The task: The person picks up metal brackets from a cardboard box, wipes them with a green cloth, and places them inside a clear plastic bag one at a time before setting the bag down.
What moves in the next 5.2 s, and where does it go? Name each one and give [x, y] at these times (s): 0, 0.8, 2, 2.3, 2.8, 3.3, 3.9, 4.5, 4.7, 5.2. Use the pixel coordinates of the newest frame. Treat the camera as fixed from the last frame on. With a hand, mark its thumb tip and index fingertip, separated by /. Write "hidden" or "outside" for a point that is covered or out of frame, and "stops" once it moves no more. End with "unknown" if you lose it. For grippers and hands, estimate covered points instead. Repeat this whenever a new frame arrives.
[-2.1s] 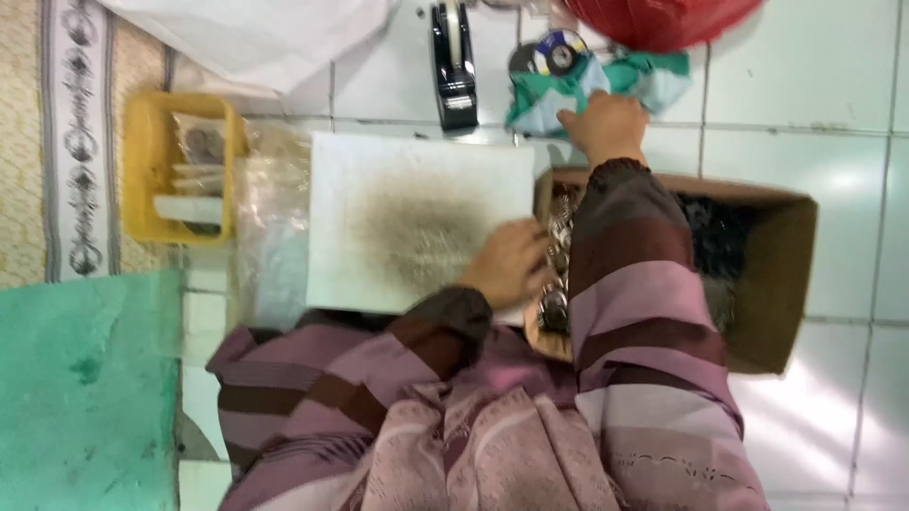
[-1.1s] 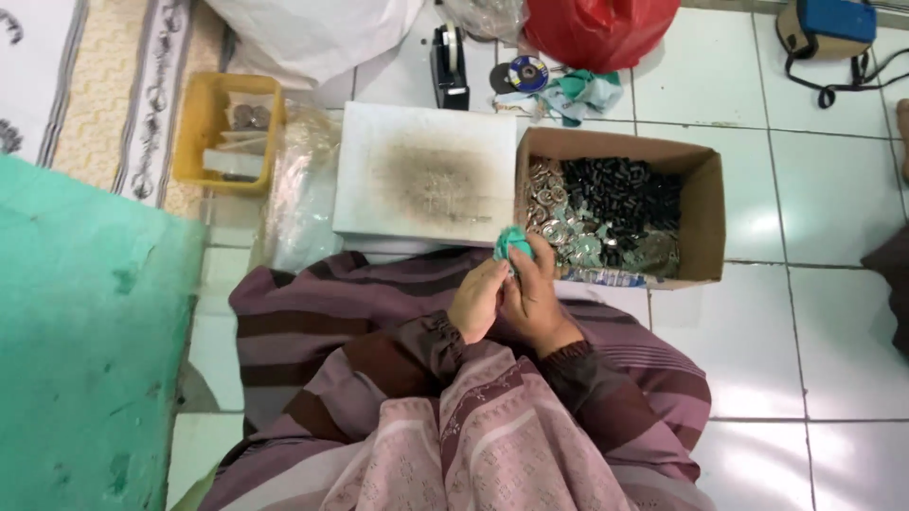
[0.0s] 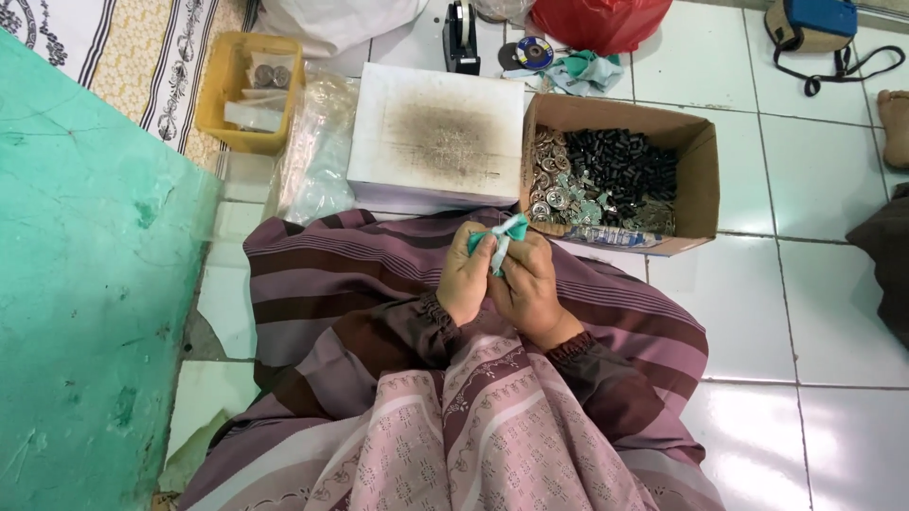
green and white cloth: [498, 240] [512, 250] [486, 249] [489, 247] [483, 233] [503, 232] [478, 237] [487, 233] [485, 239] [492, 246]
left hand: [486, 231]/[492, 245] [511, 256]/[518, 263] [488, 227]/[497, 231] [495, 224]/[499, 235] [468, 199]/[481, 214] [525, 240]/[522, 206] [486, 209]/[491, 229] [494, 215]/[497, 230] [487, 216]/[498, 213] [491, 224]/[505, 228]
right hand: [479, 263]/[488, 254] [520, 243]/[535, 213] [494, 273]/[484, 250] [494, 266]/[483, 257] [563, 238]/[530, 226] [570, 242]/[505, 231] [506, 281]/[474, 258] [566, 264]/[518, 207] [529, 297]/[511, 221] [492, 251]/[510, 218]

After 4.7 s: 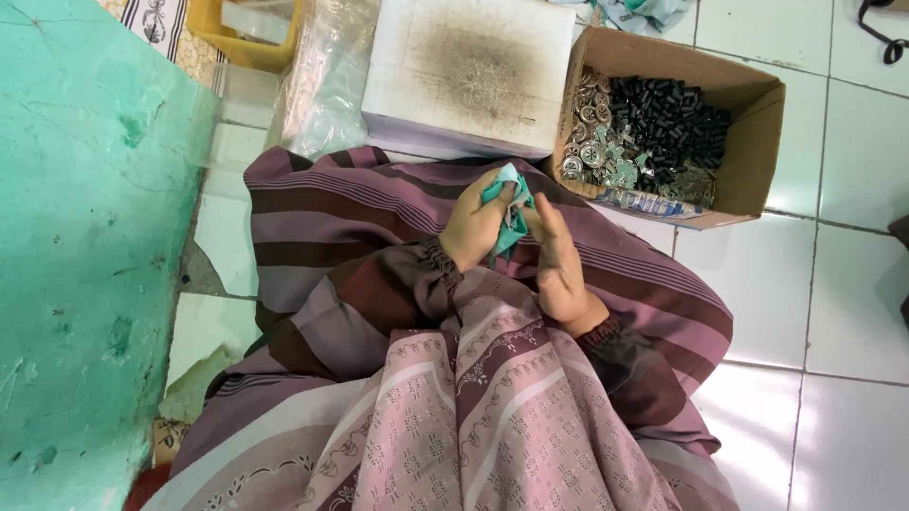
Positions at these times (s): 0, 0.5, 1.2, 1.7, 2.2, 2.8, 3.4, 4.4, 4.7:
green and white cloth: [508, 207] [515, 216] [523, 232] [514, 210] [516, 214] [599, 209] [556, 226] [596, 103] [652, 2]
left hand: [514, 182]/[526, 179] [516, 191]/[530, 196] [520, 200]/[530, 214] [527, 202]/[525, 190] [500, 194]/[528, 201] [487, 196]/[559, 202] [528, 237]/[529, 192] [567, 142]/[590, 92] [595, 76]/[607, 27]
right hand: [554, 280]/[543, 192] [516, 222]/[542, 188] [630, 198]/[567, 190] [618, 225]/[543, 178] [479, 254]/[506, 195] [642, 183]/[613, 184] [571, 214]/[553, 204] [589, 130]/[605, 101] [654, 21]/[677, 20]

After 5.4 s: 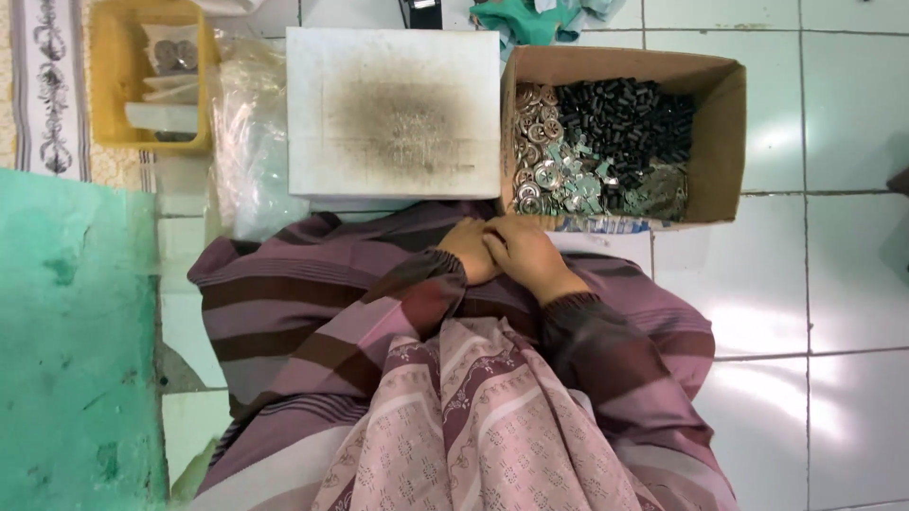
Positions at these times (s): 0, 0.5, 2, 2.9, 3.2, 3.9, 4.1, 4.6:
left hand: [504, 250]/[494, 256] [490, 258]/[475, 260] [327, 196]/[292, 171] [628, 215]/[619, 214] [629, 218]/[614, 218] [605, 224]/[603, 220] [598, 220]/[603, 212] [530, 214]/[541, 200]
right hand: [486, 234]/[483, 224] [496, 240]/[497, 236] [496, 224]/[496, 202] [651, 200]/[650, 197] [648, 195]/[647, 201] [662, 185]/[668, 167] [672, 192]/[675, 175] [602, 169]/[605, 161]

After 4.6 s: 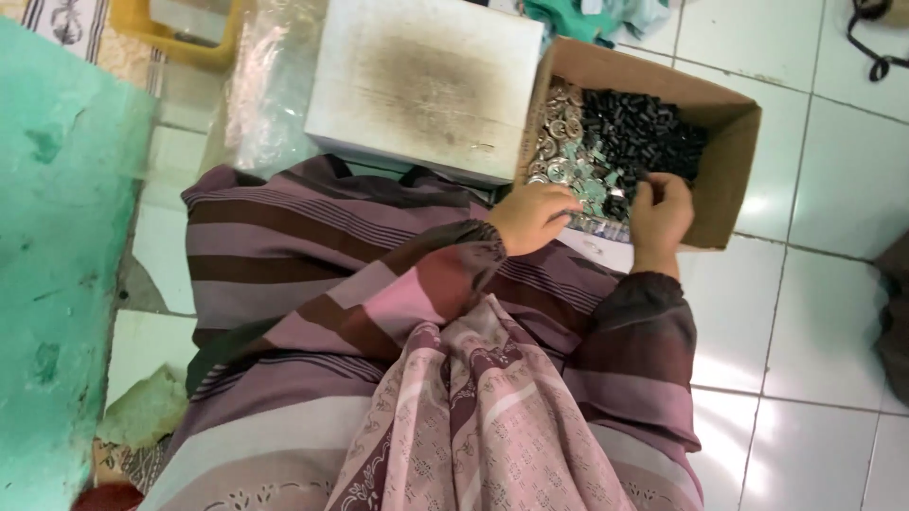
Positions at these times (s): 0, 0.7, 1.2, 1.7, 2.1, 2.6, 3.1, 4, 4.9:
flat metal bracket: [643, 182] [464, 100] [446, 88] [457, 98] stops
flat metal bracket: hidden hidden hidden hidden hidden hidden hidden [635, 231] [458, 104]
left hand: [566, 217]/[580, 205] [449, 131]/[445, 92] [441, 125]/[445, 86] [524, 191]/[540, 164] [602, 237]/[607, 227] [614, 258]/[607, 242] [610, 232]/[613, 228] [596, 218]/[596, 214] [440, 114]/[442, 99]
right hand: [641, 187]/[647, 180] [471, 106]/[469, 102] [461, 95]/[461, 81] [583, 186]/[582, 174] [674, 229]/[669, 222] [661, 231]/[657, 239] [643, 238]/[640, 243] [634, 234]/[637, 238] [473, 114]/[472, 107]

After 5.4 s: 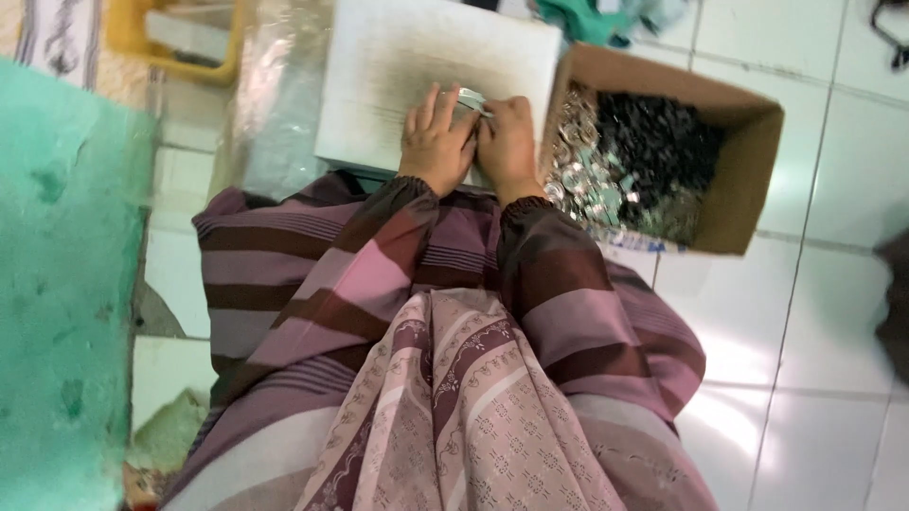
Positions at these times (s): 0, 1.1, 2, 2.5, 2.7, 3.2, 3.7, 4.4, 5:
flat metal bracket: hidden hidden [637, 223] [589, 192] [539, 163] [476, 114] [478, 118] [470, 123] [470, 123]
left hand: [475, 137]/[476, 110] [644, 272]/[649, 259] [630, 224]/[633, 211] [582, 193]/[577, 189] [532, 161]/[527, 155] [460, 130]/[464, 112] [478, 144]/[478, 126] [639, 255]/[641, 235] [656, 273]/[648, 272]
right hand: [487, 123]/[487, 104] [670, 221]/[661, 218] [647, 235]/[643, 229] [602, 210]/[599, 196] [553, 175]/[553, 159] [490, 118]/[484, 114] [492, 132]/[492, 120] [688, 231]/[682, 221] [669, 237]/[658, 231]

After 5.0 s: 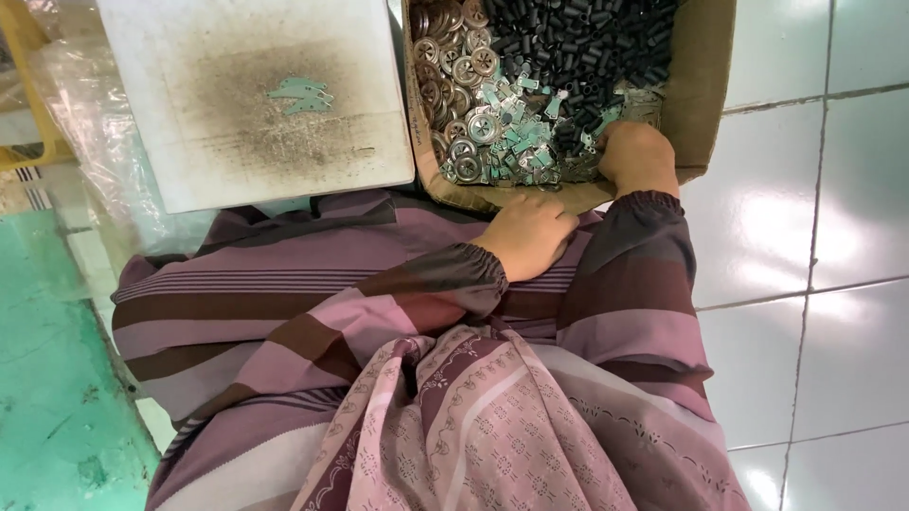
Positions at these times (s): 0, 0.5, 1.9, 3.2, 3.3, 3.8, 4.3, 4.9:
flat metal bracket: hidden [583, 150] [253, 126] [288, 139] stops
flat metal bracket: hidden hidden hidden hidden hidden hidden [572, 169] [408, 169]
left hand: [573, 223]/[572, 219] [564, 170]/[571, 150] [278, 148]/[267, 118] [590, 237]/[571, 220] [587, 260]/[571, 246] [582, 223]/[576, 225] [551, 187]/[558, 168] [376, 179]/[384, 173]
right hand: [616, 151]/[605, 145] [600, 159]/[602, 156] [300, 119]/[295, 113] [629, 163]/[624, 158] [628, 161]/[621, 156] [617, 178]/[611, 168] [592, 169]/[597, 160] [439, 162]/[437, 153]

